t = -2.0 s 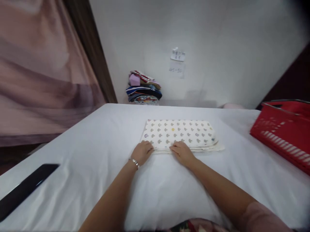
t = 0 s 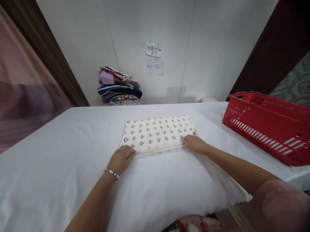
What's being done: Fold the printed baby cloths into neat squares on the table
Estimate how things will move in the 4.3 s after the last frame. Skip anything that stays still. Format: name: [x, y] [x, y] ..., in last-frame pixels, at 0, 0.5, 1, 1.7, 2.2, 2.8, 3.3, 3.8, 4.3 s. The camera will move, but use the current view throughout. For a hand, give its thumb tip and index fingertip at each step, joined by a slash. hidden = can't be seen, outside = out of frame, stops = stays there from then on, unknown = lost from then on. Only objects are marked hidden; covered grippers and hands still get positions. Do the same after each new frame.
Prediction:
right hand: [186, 140]/[184, 143] [187, 145]/[183, 145] [187, 145]/[184, 147] [186, 143]/[185, 143] [187, 145]/[185, 146] [188, 147]/[186, 146] [187, 145]/[185, 147] [186, 139]/[183, 139] [188, 143]/[184, 142]

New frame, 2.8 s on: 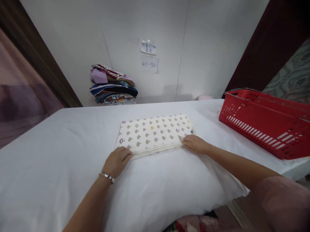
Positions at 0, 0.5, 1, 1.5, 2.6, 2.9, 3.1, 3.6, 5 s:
left hand: [131, 154]/[132, 156] [131, 154]/[132, 156] [131, 155]/[132, 157] [132, 155]/[133, 156] [160, 148]/[159, 147] [158, 145]/[159, 147] [156, 146]/[159, 145] [158, 148]/[160, 148] [160, 147]/[160, 149]
right hand: [185, 145]/[183, 145] [184, 144]/[183, 145] [183, 138]/[180, 138] [185, 142]/[181, 141] stops

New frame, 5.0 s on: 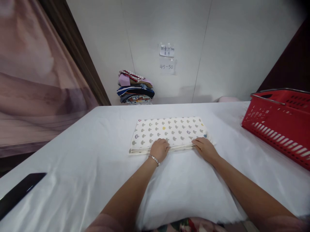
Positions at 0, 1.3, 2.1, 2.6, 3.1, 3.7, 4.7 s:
right hand: [196, 144]/[191, 143] [210, 137]/[206, 133] [205, 131]/[209, 135] [209, 137]/[212, 140] [207, 141]/[205, 142] [209, 143]/[207, 145] [208, 143]/[208, 145]

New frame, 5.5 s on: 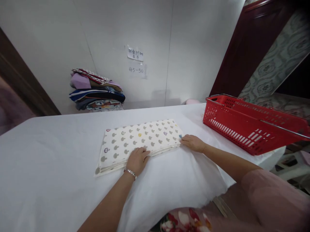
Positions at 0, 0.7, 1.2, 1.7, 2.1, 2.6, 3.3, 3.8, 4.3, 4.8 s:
cream printed baby cloth: [142, 142] [147, 142] [151, 141] [153, 142] [153, 141] [151, 142] [150, 142] stops
left hand: [148, 156]/[150, 153] [150, 159]/[150, 157] [143, 161]/[142, 161] [95, 172]/[97, 181] [104, 168]/[102, 174] [101, 171]/[98, 178] [129, 161]/[131, 160] [128, 159]/[130, 162] [129, 160]/[131, 160] [127, 159]/[130, 159]
right hand: [184, 144]/[180, 143] [172, 142]/[169, 137] [168, 147]/[167, 139] [168, 147]/[166, 141] [168, 147]/[166, 141] [168, 149]/[166, 142] [152, 154]/[149, 155] [147, 154]/[146, 157] [147, 154]/[144, 157] [143, 155]/[142, 158]

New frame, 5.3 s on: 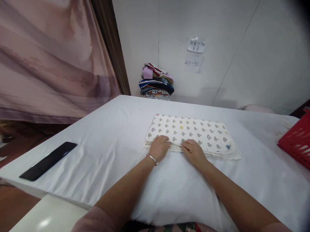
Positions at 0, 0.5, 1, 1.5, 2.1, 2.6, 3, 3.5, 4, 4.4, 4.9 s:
cream printed baby cloth: [191, 135] [191, 135] [190, 136] [190, 136] [190, 136] [191, 137] [191, 137] [190, 137] [188, 135] [186, 134] [185, 133]
left hand: [169, 146]/[171, 147] [169, 145]/[170, 148] [168, 147]/[169, 150] [165, 145]/[165, 147] [165, 145]/[166, 148] [164, 147]/[164, 150] [152, 145]/[154, 146] [147, 145]/[151, 143] [150, 141]/[148, 144] [166, 142]/[166, 143] [165, 142]/[164, 145]
right hand: [183, 146]/[180, 148] [183, 147]/[179, 145] [180, 150]/[176, 147] [177, 148]/[173, 147] [177, 148]/[173, 149] [176, 150]/[171, 148] [176, 150]/[171, 149] [176, 151]/[172, 150] [176, 149]/[172, 149] [178, 150]/[173, 148] [234, 159]/[227, 155]

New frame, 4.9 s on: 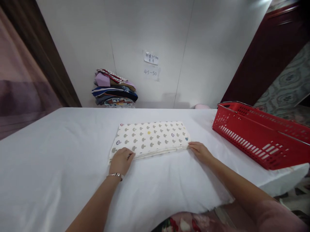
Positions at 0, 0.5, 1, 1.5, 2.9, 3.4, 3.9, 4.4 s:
left hand: [133, 153]/[134, 157] [133, 154]/[134, 157] [157, 150]/[157, 151] [156, 150]/[155, 153] [154, 155]/[155, 158] [153, 156]/[156, 157] [155, 155]/[157, 156] [154, 155]/[157, 153]
right hand: [191, 148]/[187, 147] [176, 147]/[172, 146] [172, 145]/[171, 148] [173, 146]/[172, 149] [153, 131]/[154, 126] [164, 128]/[166, 123] [174, 130]/[175, 127] [180, 138]/[179, 134]

